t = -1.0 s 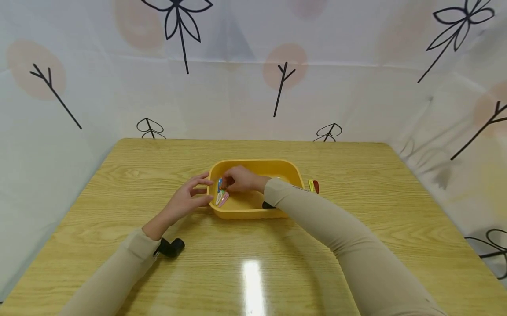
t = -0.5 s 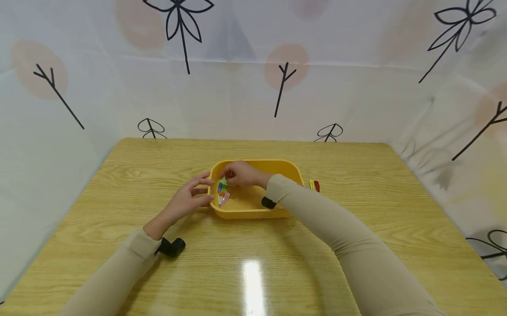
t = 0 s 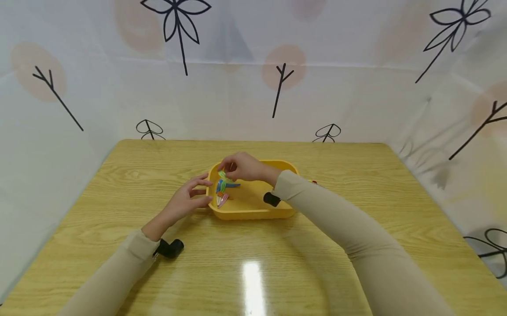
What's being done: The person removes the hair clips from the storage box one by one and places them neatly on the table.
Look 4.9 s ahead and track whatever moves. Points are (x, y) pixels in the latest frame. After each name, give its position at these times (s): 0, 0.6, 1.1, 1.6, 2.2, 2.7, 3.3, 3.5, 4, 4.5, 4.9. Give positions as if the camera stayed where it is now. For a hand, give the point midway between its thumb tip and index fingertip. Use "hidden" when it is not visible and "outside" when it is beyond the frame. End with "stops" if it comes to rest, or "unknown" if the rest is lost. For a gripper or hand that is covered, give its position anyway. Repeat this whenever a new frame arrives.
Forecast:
light green hair clip: (224, 176) (237, 170) (259, 165) (278, 167) (296, 170) (308, 174) (319, 178) (321, 180) (321, 186) stops
right hand: (228, 174) (241, 168) (263, 162) (284, 163) (302, 167) (314, 169) (326, 173) (330, 175) (330, 182) (328, 184) (332, 176)

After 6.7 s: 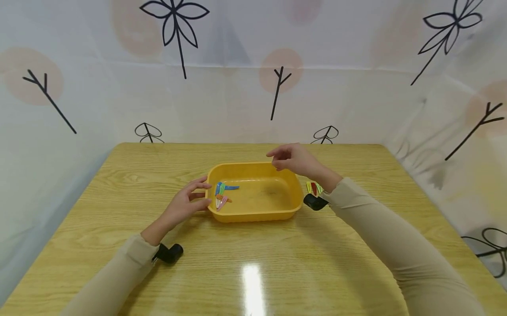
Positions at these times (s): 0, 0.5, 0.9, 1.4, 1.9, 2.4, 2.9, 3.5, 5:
blue hair clip: (231, 188) (231, 188) (231, 188) (231, 188) (231, 188) (232, 188) (230, 187) (233, 182) (262, 183)
right hand: (277, 161) (266, 166) (258, 173) (245, 180) (238, 186) (241, 188) (237, 188) (239, 182) (268, 184)

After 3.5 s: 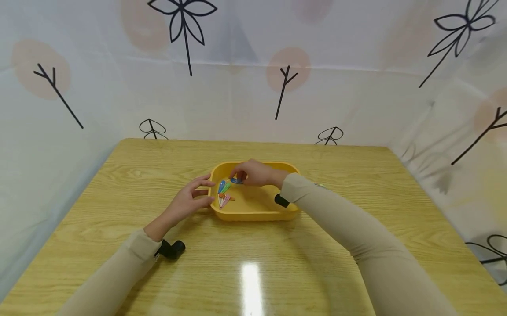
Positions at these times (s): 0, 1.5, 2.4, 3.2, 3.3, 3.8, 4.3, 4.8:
blue hair clip: (237, 181) (266, 182) (296, 178) (320, 176) (322, 177) (332, 183) (332, 188) (331, 191)
right hand: (243, 181) (272, 184) (303, 180) (326, 176) (329, 177) (340, 182) (341, 189) (339, 190)

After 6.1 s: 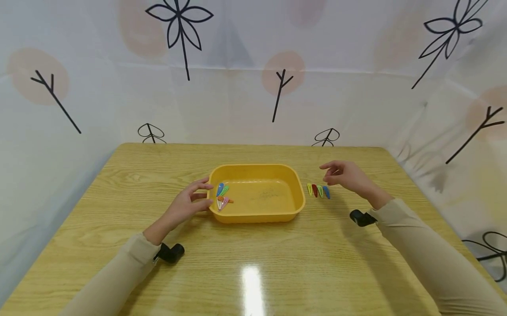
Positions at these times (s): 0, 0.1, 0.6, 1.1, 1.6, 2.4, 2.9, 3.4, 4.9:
right hand: (330, 174) (328, 173) (314, 167) (296, 165) (277, 166) (256, 173) (243, 181) (236, 188) (233, 192)

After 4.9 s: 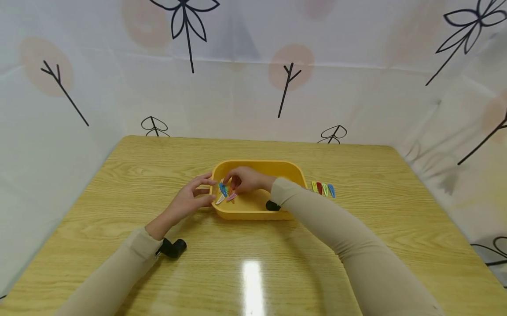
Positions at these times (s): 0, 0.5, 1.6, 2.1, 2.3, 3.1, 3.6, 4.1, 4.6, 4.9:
pink hair clip: (232, 197) (235, 197) (236, 195) (238, 188) (239, 185) (243, 172) (257, 168) (280, 169) (301, 171) (310, 172)
right hand: (237, 189) (243, 190) (241, 200) (243, 196) (242, 192) (250, 172) (264, 168) (286, 171) (306, 170) (316, 171)

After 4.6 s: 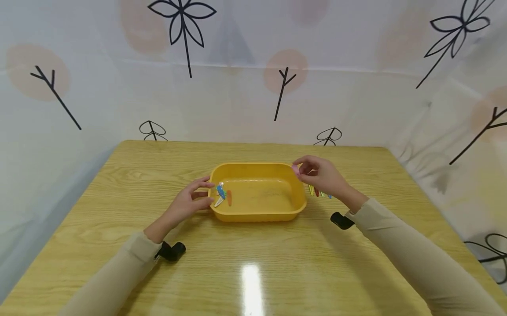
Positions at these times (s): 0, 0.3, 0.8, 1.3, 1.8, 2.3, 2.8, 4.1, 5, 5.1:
pink hair clip: (297, 171) (306, 172) (322, 180) (335, 186) (335, 191) (334, 192) (335, 192) (335, 192) hidden hidden
right hand: (302, 171) (312, 172) (328, 179) (342, 183) (342, 189) (342, 189) (343, 183) (309, 164) (267, 164) (264, 165)

